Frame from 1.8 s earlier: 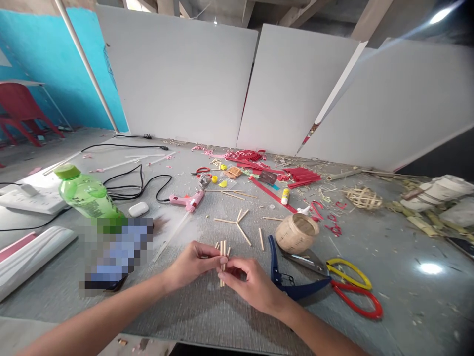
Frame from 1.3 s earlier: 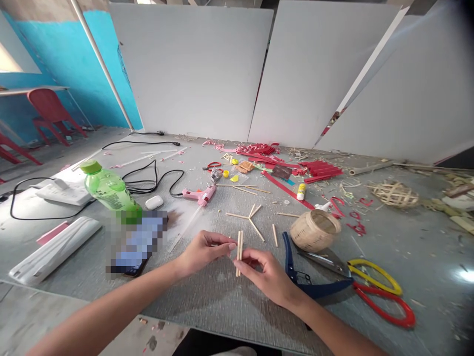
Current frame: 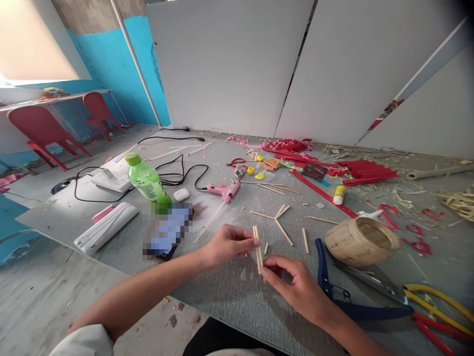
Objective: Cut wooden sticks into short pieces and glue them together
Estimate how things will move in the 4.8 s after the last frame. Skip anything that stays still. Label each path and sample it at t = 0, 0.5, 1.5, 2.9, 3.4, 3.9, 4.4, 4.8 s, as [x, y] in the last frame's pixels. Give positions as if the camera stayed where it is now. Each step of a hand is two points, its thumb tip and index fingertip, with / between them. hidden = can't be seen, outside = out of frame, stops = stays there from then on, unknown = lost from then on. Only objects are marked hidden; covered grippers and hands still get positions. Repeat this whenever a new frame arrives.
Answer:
medium wooden stick: [256, 247] [248, 240] [238, 255] [241, 263] [243, 263] [226, 272] [230, 257] [227, 254]
medium wooden stick: [259, 247] [264, 243] [273, 253] [273, 256] [273, 256] [255, 277] [244, 275] [239, 268]
left hand: [267, 244]/[256, 250] [256, 228]/[251, 240] [257, 243]/[246, 254] [257, 250]/[251, 264] [257, 247]/[250, 261] [231, 254]/[221, 261] [239, 232]/[227, 241] [233, 228]/[226, 236]
right hand: [260, 269]/[262, 278] [270, 262]/[272, 273] [287, 266]/[295, 283] [286, 270]/[294, 286] [284, 269]/[293, 286] [271, 295]/[285, 306] [253, 285]/[256, 288] [247, 295]/[251, 297]

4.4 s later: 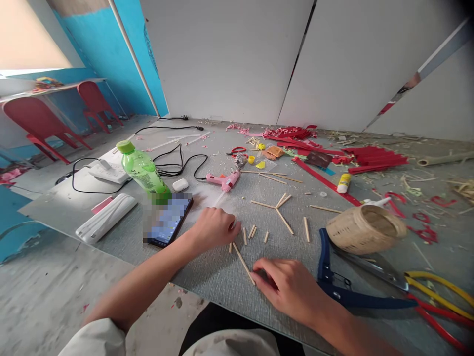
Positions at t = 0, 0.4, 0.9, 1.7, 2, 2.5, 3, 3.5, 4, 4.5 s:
medium wooden stick: [230, 246] [227, 243] [224, 232] hidden hidden hidden hidden hidden hidden [222, 233]
medium wooden stick: [244, 263] [239, 257] [229, 236] [238, 228] [236, 229] [235, 226] [235, 232] [235, 232] [235, 232] [238, 222]
short wooden stick: [245, 236] [245, 236] [245, 236] [245, 236] [245, 236] [248, 229] [258, 239] [263, 242] [264, 237] [268, 235]
left hand: [239, 222]/[227, 230] [233, 218]/[226, 225] [224, 212]/[219, 216] [243, 241]/[242, 223] [242, 237]/[246, 223] [252, 235]/[255, 218] [258, 252]/[267, 227] [259, 256]/[272, 231] [257, 244]/[267, 225] [231, 214]/[241, 205]
right hand: [253, 273]/[256, 275] [247, 282]/[251, 284] [234, 234]/[230, 238] [251, 240]/[249, 228] [251, 241]/[249, 230] [253, 236]/[250, 227] [263, 230]/[256, 234] [263, 234]/[257, 230] [267, 226]/[263, 227] [267, 224]/[267, 225]

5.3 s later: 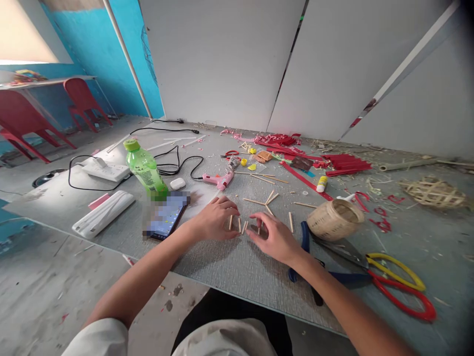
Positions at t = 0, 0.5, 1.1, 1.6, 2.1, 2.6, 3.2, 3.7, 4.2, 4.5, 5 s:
right hand: [248, 230]/[249, 219] [245, 233]/[247, 224] [245, 234]/[244, 223] [245, 234]/[245, 222] [248, 234]/[246, 224] [247, 231]/[246, 224] [246, 234]/[246, 223] [246, 234]/[246, 223] [246, 233]/[246, 223] [251, 232]/[248, 224] [251, 231]/[250, 231]

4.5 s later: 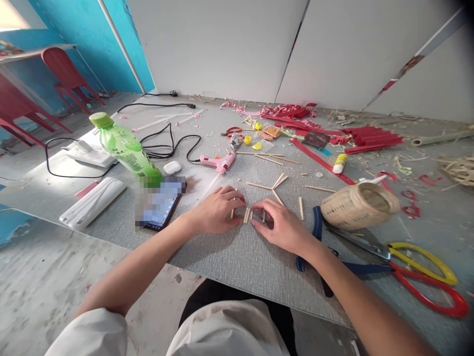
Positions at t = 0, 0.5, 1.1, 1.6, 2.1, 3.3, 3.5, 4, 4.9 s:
pink hot glue gun: [223, 162] [223, 162] [223, 162] [223, 162] [223, 162] [231, 155] [217, 137] [104, 37] [199, 173]
left hand: [240, 219]/[247, 211] [241, 218]/[247, 212] [240, 217]/[247, 212] [241, 218]/[246, 212] [226, 200]/[242, 194] [217, 164]/[221, 155] [215, 158]/[215, 159] [155, 119]/[153, 120] [217, 186]/[206, 192]
right hand: [255, 220]/[252, 212] [255, 219]/[254, 219] [254, 219]/[251, 218] [254, 219]/[251, 218] [256, 216]/[253, 216] [261, 213]/[256, 213] [262, 212]/[257, 215] [272, 203]/[267, 204] [271, 203]/[267, 204]

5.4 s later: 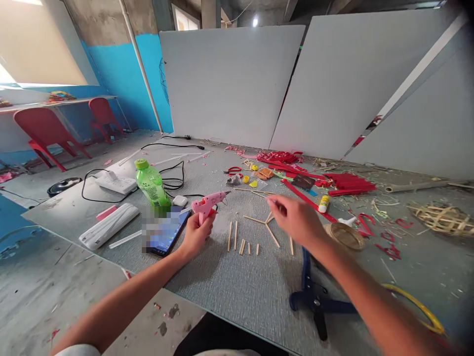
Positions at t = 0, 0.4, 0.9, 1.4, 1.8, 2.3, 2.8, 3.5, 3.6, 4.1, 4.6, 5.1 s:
pink hot glue gun: [208, 204] [205, 200] [208, 200] [209, 201] [210, 203] [214, 206] [217, 225] [213, 246] [211, 244] [214, 234] [222, 235] [222, 235]
long wooden stick: hidden hidden hidden [258, 162] [300, 184] [287, 227] stops
left hand: [217, 214]/[215, 216] [215, 208]/[213, 212] [215, 211]/[216, 214] [217, 212]/[216, 214] [218, 215]/[218, 216] [221, 219]/[220, 219] [222, 239]/[210, 243] [217, 259]/[206, 264] [216, 256]/[205, 263] [218, 242]/[207, 255] [225, 243]/[205, 254] [224, 243]/[204, 255]

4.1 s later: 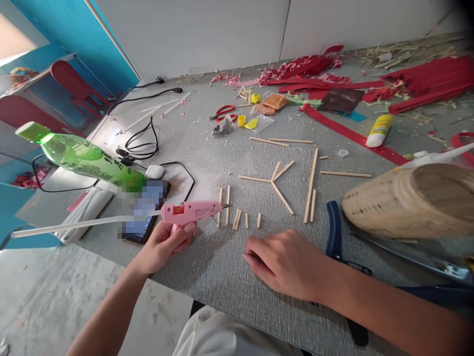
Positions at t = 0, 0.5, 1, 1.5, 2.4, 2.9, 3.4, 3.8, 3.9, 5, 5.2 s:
pink hot glue gun: [189, 213] [199, 213] [200, 212] [200, 212] [202, 212] [201, 211] [195, 211] stops
left hand: [193, 224]/[187, 239] [202, 225]/[183, 239] [203, 224]/[182, 240] [204, 225]/[181, 240] [204, 223]/[186, 242] [203, 223]/[184, 241] [198, 223]/[184, 239] [196, 223]/[182, 238] [197, 223]/[183, 241] [198, 225]/[186, 242] [194, 227]/[189, 241]
right hand: [249, 253]/[255, 258] [248, 253]/[254, 256] [248, 253]/[254, 256] [248, 253]/[255, 257] [248, 254]/[255, 258] [248, 246]/[255, 248] [239, 229]/[241, 199] [239, 229]/[239, 201] [238, 228]/[240, 203] [242, 226]/[241, 202] [241, 229]/[238, 206]

